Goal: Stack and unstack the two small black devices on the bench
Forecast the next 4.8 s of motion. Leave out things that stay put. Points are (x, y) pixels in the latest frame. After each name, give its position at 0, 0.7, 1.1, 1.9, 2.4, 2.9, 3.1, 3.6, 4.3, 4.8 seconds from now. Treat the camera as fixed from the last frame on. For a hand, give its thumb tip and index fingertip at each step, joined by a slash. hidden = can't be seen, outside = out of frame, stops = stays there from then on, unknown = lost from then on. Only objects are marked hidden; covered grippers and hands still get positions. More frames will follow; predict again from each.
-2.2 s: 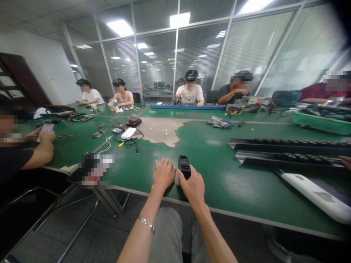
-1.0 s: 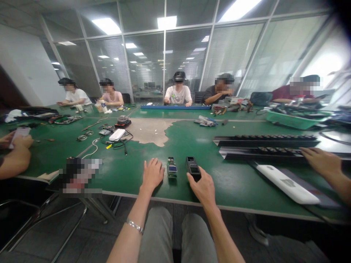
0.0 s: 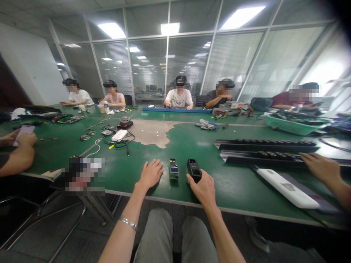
black plastic device casing: (194, 170) (195, 170) (194, 170) (179, 162) (173, 164) (173, 168) stops
right hand: (189, 175)/(198, 170) (191, 175)/(198, 169) (191, 175)/(199, 168) (178, 164)/(185, 159) (169, 167)/(180, 161) (168, 171)/(181, 162) (167, 171)/(181, 160) (170, 173)/(182, 163) (171, 173)/(181, 164) (171, 172)/(178, 164)

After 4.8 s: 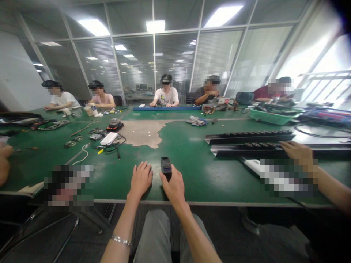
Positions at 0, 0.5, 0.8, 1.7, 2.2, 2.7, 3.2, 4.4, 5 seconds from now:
black plastic device casing: (166, 168) (181, 161) (184, 166) (185, 169) (185, 169) (185, 170) (177, 163) (165, 170) (166, 170)
right hand: (163, 173)/(170, 165) (178, 166)/(185, 157) (183, 171)/(189, 163) (180, 174)/(193, 163) (182, 176)/(193, 164) (183, 175)/(192, 166) (175, 169)/(185, 160) (160, 177)/(172, 162) (160, 175)/(173, 162)

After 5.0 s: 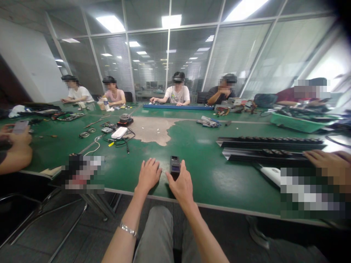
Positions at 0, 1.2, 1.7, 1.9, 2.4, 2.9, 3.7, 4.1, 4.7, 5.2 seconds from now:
black plastic device casing: (175, 167) (175, 168) (176, 167) (176, 164) (198, 166) (196, 169) (195, 170) (195, 169) (195, 167) (177, 164)
right hand: (169, 172)/(183, 161) (170, 173)/(180, 164) (172, 172)/(177, 165) (173, 169)/(178, 161) (194, 169)/(200, 162) (193, 174)/(200, 166) (192, 176)/(204, 166) (192, 176)/(203, 166) (192, 172)/(202, 164) (173, 168)/(184, 158)

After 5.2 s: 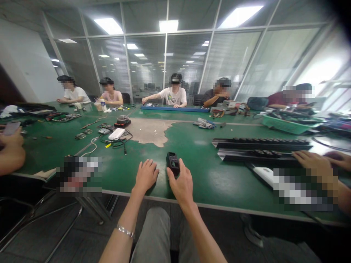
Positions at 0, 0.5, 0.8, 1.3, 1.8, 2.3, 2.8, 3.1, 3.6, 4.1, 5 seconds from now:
right hand: (169, 169)/(180, 159) (169, 172)/(177, 161) (166, 175)/(177, 164) (167, 172)/(177, 162) (167, 173)/(180, 162) (167, 173)/(176, 164) (167, 175)/(178, 165) (169, 176)/(175, 166) (169, 176)/(174, 168) (169, 175)/(174, 167) (169, 169)/(174, 163)

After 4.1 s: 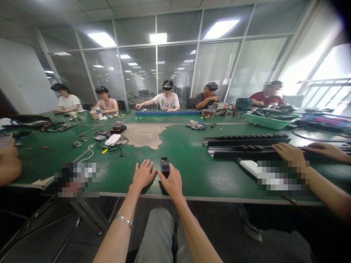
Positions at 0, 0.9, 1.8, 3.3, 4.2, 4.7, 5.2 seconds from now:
black plastic device casing: (165, 167) (166, 164) (181, 166) (181, 167) (169, 160) (165, 161) (164, 165)
right hand: (162, 172)/(167, 164) (162, 167)/(167, 161) (178, 170)/(183, 163) (177, 171)/(185, 163) (166, 164)/(171, 157) (161, 165)/(170, 158) (161, 168)/(170, 159)

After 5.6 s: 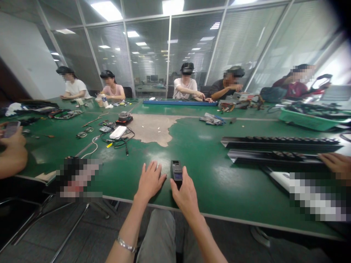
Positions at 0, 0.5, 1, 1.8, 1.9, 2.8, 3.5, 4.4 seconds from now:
black plastic device casing: (177, 174) (176, 173) (177, 169) (196, 174) (197, 174) (198, 175) (192, 169) (176, 173)
right hand: (173, 179)/(184, 166) (170, 178)/(186, 168) (172, 173)/(182, 165) (192, 176)/(200, 170) (192, 177)/(200, 170) (192, 180)/(207, 170) (188, 174)/(197, 165) (173, 176)/(184, 166)

